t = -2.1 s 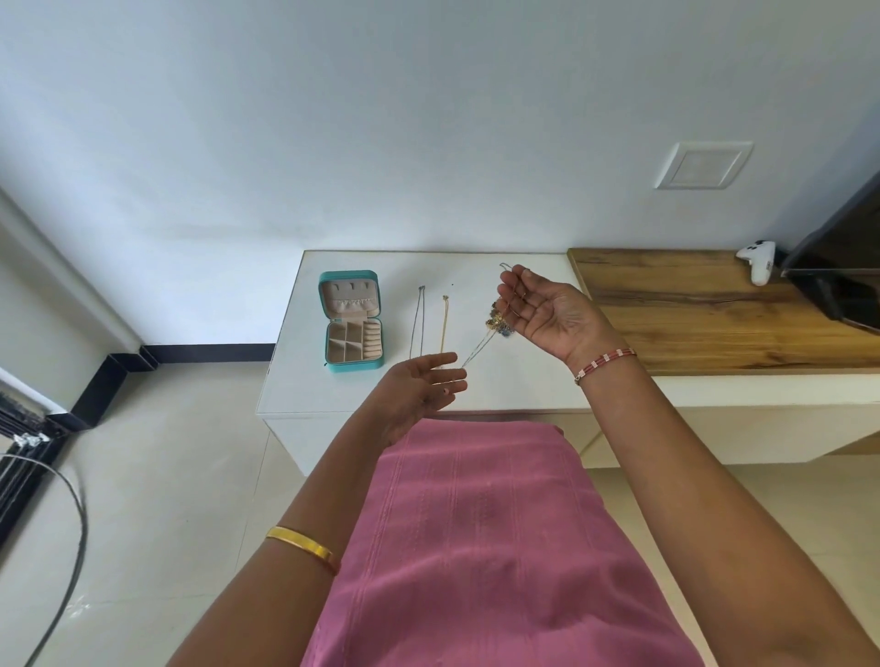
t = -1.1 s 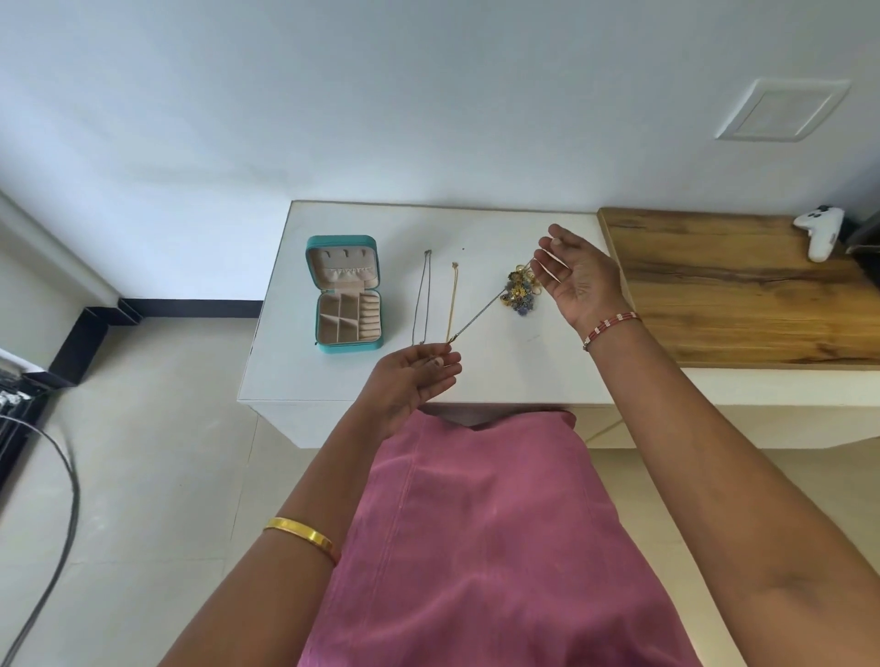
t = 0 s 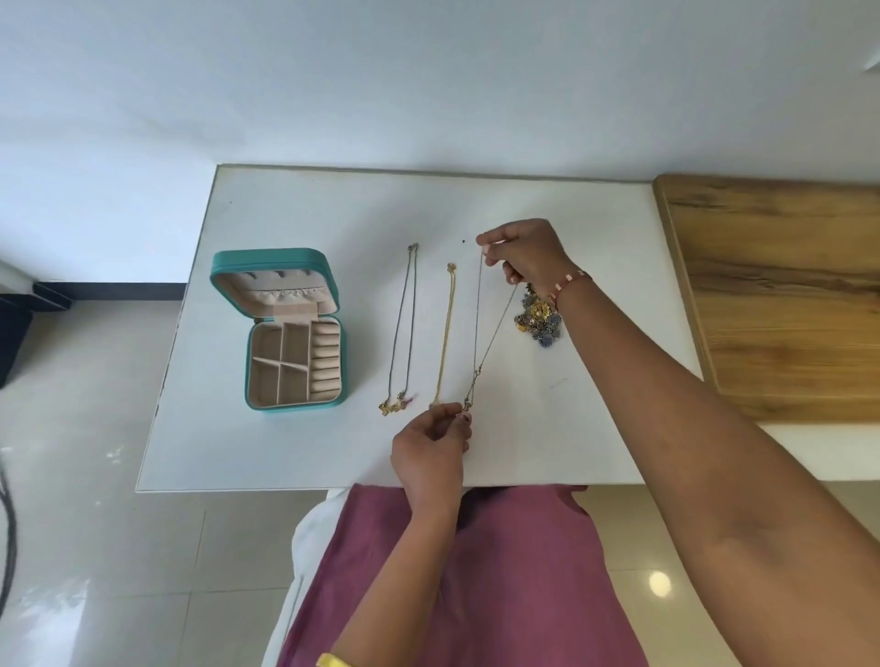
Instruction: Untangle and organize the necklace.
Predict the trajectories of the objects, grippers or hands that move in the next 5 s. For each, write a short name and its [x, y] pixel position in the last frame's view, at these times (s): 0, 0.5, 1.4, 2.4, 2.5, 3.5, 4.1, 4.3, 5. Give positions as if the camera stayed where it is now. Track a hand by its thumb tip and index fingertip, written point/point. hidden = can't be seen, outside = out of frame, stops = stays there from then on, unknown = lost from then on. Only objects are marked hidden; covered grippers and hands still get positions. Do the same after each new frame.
silver pendant necklace: [488, 330] [469, 331] stops
gold pendant necklace: [445, 334] [445, 334] [445, 334] [445, 334] [445, 334] [433, 337] [420, 390] [418, 401] [391, 568]
left hand: [463, 418]/[463, 407] [451, 418]/[449, 408] [444, 418]/[442, 412] [374, 408]/[383, 400] [372, 398]/[380, 389] [386, 354]/[402, 350] [427, 340]/[436, 348] [416, 320]/[432, 327] [412, 432]/[456, 480]
right hand: [491, 254]/[480, 245] [489, 258]/[477, 255] [486, 280]/[473, 281] [469, 372]/[455, 366] [461, 367]/[453, 362] [435, 343]/[436, 352] [424, 390]/[424, 402] [425, 413]/[425, 425] [404, 441]/[400, 482]

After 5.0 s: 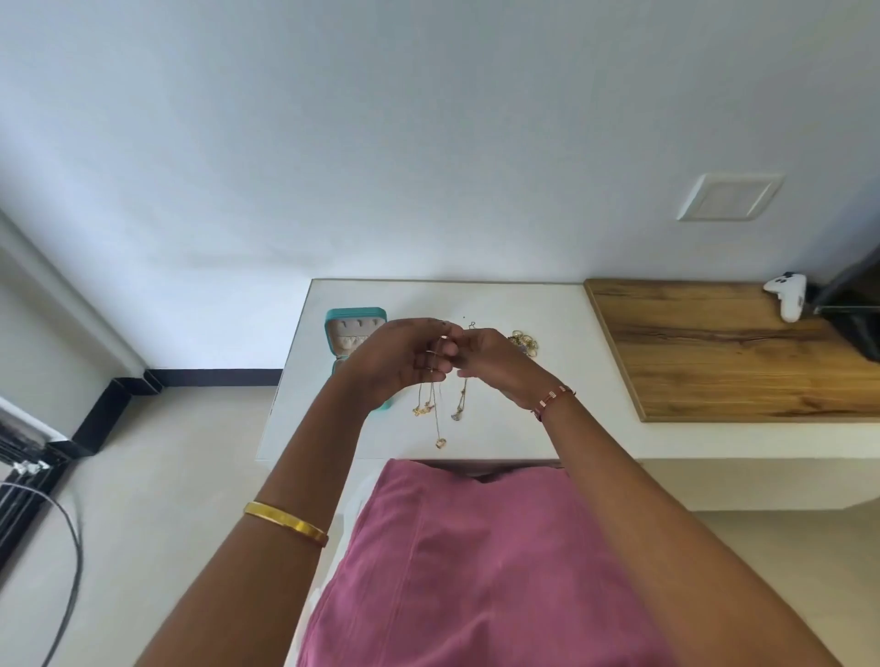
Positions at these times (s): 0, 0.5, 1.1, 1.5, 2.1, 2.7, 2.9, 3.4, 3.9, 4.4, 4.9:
gold pendant necklace: [436, 400] [448, 394] [498, 434] [498, 377] [486, 400] [491, 346] [484, 347] [487, 347] [466, 373] [467, 389] [463, 395]
left hand: [445, 327]/[462, 337] [412, 334]/[428, 343] [430, 347]/[453, 356] [447, 328]/[472, 337] [460, 341]/[472, 353] [464, 366]/[488, 365] [485, 364]/[492, 366] [475, 362]/[488, 378] [460, 352]/[479, 369] stops
right hand: [439, 355]/[440, 358] [510, 300]/[515, 330] [490, 341]/[463, 304] [493, 373]/[467, 365] [487, 339]/[471, 349] [506, 319]/[485, 287] [498, 320]/[479, 285] [503, 318]/[491, 280] [495, 377]/[482, 357] [482, 391]/[464, 364] [468, 385]/[471, 387]

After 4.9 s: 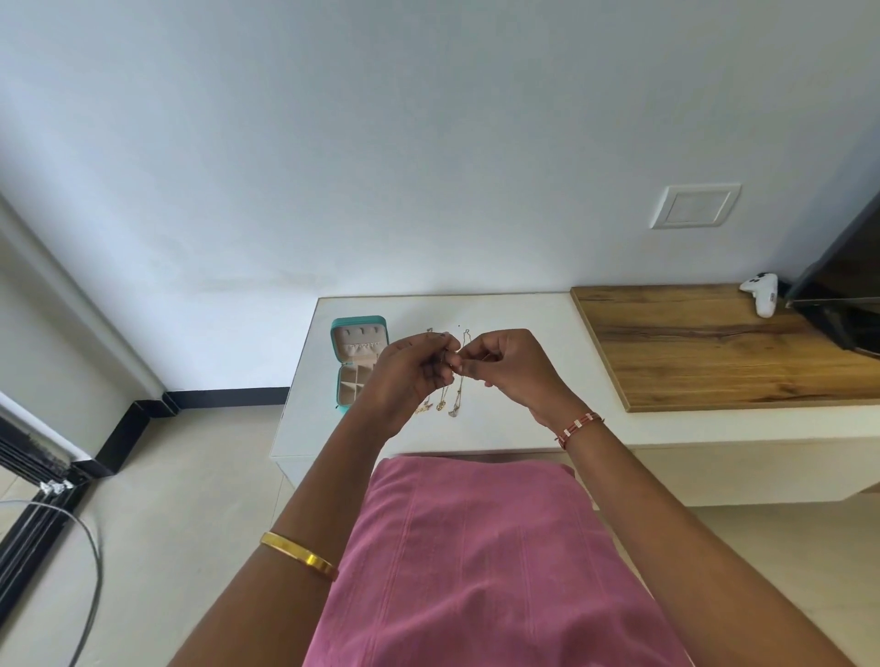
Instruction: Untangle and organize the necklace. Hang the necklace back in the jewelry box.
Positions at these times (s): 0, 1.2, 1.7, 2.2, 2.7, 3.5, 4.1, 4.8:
teal jewelry box: [357, 362] [357, 362] [357, 362] [357, 362] [357, 362] [357, 362] [367, 357] [381, 369]
gold pendant necklace: [448, 373] [467, 389] [453, 372] [441, 385] [407, 372] [389, 349] [380, 342] [378, 330]
left hand: [446, 339]/[460, 350] [449, 357]/[461, 363] [420, 337]/[420, 352] [430, 354]/[438, 372] [392, 353]/[408, 358] [330, 336]/[321, 337] [336, 327]/[347, 326] [345, 345]/[357, 344]
right hand: [451, 362]/[454, 363] [468, 361]/[470, 366] [465, 368]/[469, 371] [458, 353]/[455, 359] [418, 343]/[410, 347] [396, 345]/[389, 348] [381, 349]/[379, 352] [384, 327]/[384, 331]

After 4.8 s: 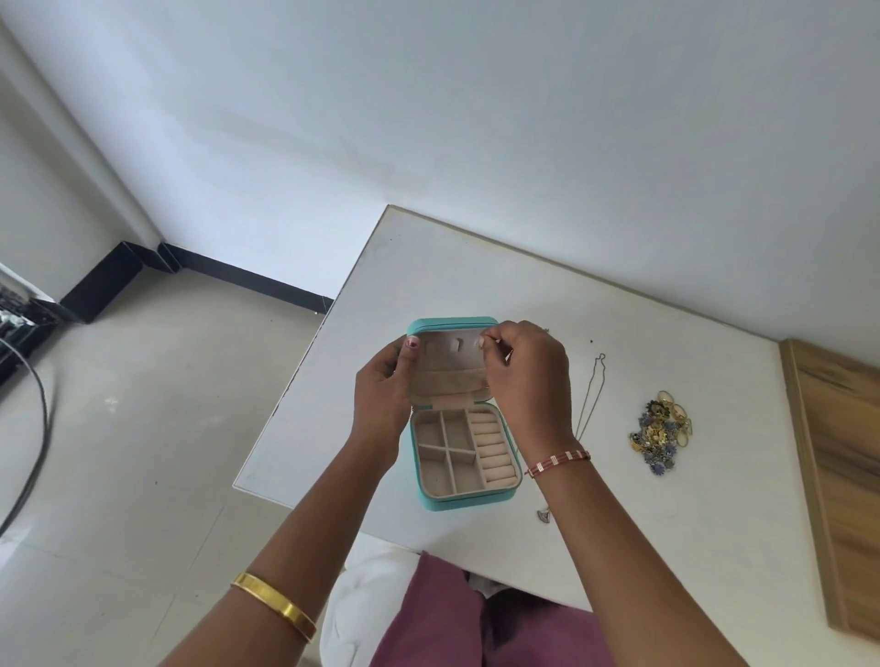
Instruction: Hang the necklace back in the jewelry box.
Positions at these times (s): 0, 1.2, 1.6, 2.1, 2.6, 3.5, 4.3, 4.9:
teal jewelry box: [459, 410] [473, 425] [472, 428] [475, 428] [453, 412] stops
gold pendant necklace: [487, 360] [491, 382] [489, 384] [481, 384] stops
dark chain necklace with gold charms: [545, 391] [545, 391] [545, 391] [545, 391] [545, 391] [545, 391] [545, 391] [546, 421]
left hand: [410, 337]/[431, 336] [426, 354]/[439, 344] [424, 356]/[439, 351] [432, 356]/[449, 352] [405, 341]/[429, 330] [430, 428]/[461, 427] [498, 448]/[522, 433] [492, 444]/[520, 433]
right hand: [490, 332]/[485, 335] [504, 348]/[501, 349] [500, 368]/[504, 362] [523, 386]/[525, 369] [499, 392]/[497, 370] [556, 459]/[550, 449] [553, 511]/[536, 447] [542, 431]/[543, 435]

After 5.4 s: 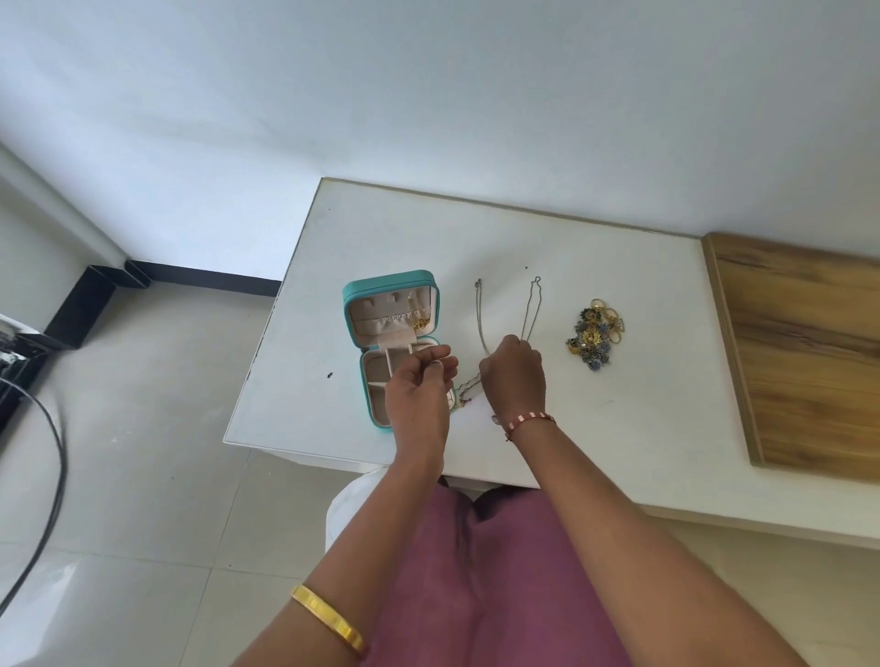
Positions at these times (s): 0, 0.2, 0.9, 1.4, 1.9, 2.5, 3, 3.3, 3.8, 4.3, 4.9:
dark chain necklace with gold charms: [485, 348] [488, 352] [520, 437] [570, 619] outside outside outside outside outside outside outside
left hand: [433, 368]/[451, 351] [434, 366]/[450, 348] [472, 381]/[503, 383] [514, 430]/[528, 434] [505, 440]/[529, 450] [520, 460]/[547, 476] [529, 500]/[543, 544] [503, 484]/[517, 518] [519, 461]/[541, 555] [515, 487]/[540, 546] [534, 496]/[547, 548]
right hand: [499, 353]/[503, 351] [503, 347]/[496, 356] [514, 363]/[506, 354] [531, 472]/[536, 475] [542, 493]/[544, 516] [557, 517]/[556, 553] [630, 484]/[613, 498] [621, 482]/[602, 473] [545, 512]/[520, 508] [545, 546]/[549, 530] [549, 515]/[540, 494]

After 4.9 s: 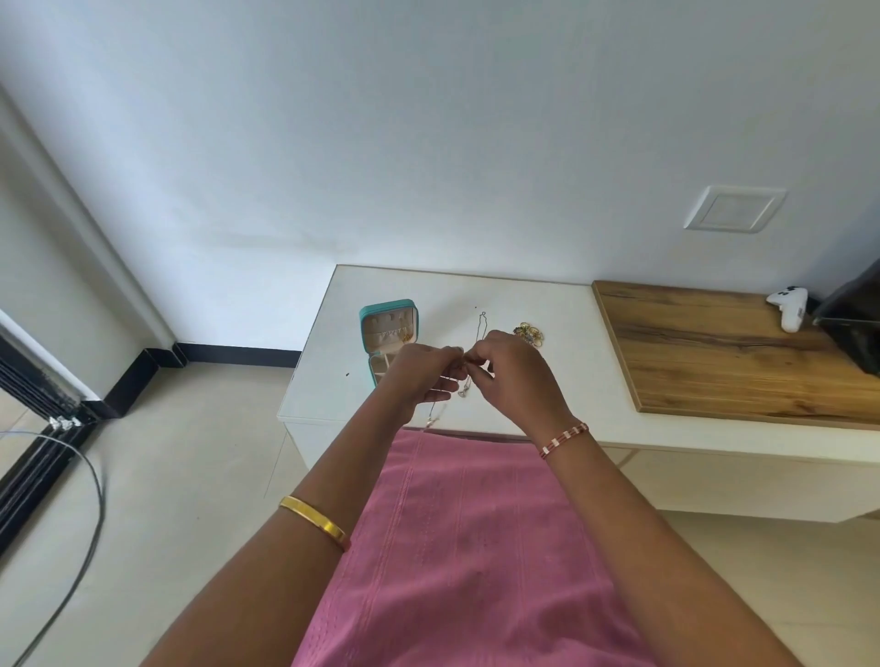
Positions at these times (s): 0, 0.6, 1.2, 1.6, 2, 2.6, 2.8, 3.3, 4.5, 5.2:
dark chain necklace with gold charms: [441, 400] [457, 398] [460, 387] [465, 390] [459, 379] [454, 347] [461, 348] [458, 348] [406, 342] [383, 326]
left hand: [460, 350]/[467, 367] [462, 343]/[465, 357] [456, 349]/[460, 358] [470, 359]/[484, 350] [458, 358]/[464, 365] [425, 342]/[431, 350] [432, 340]/[432, 350] [430, 331]/[431, 339] [360, 333]/[359, 324] [357, 314]/[366, 307]
right hand: [469, 360]/[467, 359] [475, 360]/[476, 364] [477, 350]/[476, 358] [468, 359]/[472, 368] [474, 355]/[471, 366] [496, 327]/[506, 341] [502, 320]/[515, 343] [491, 322]/[486, 328] [410, 326]/[407, 328] [380, 316]/[381, 320]

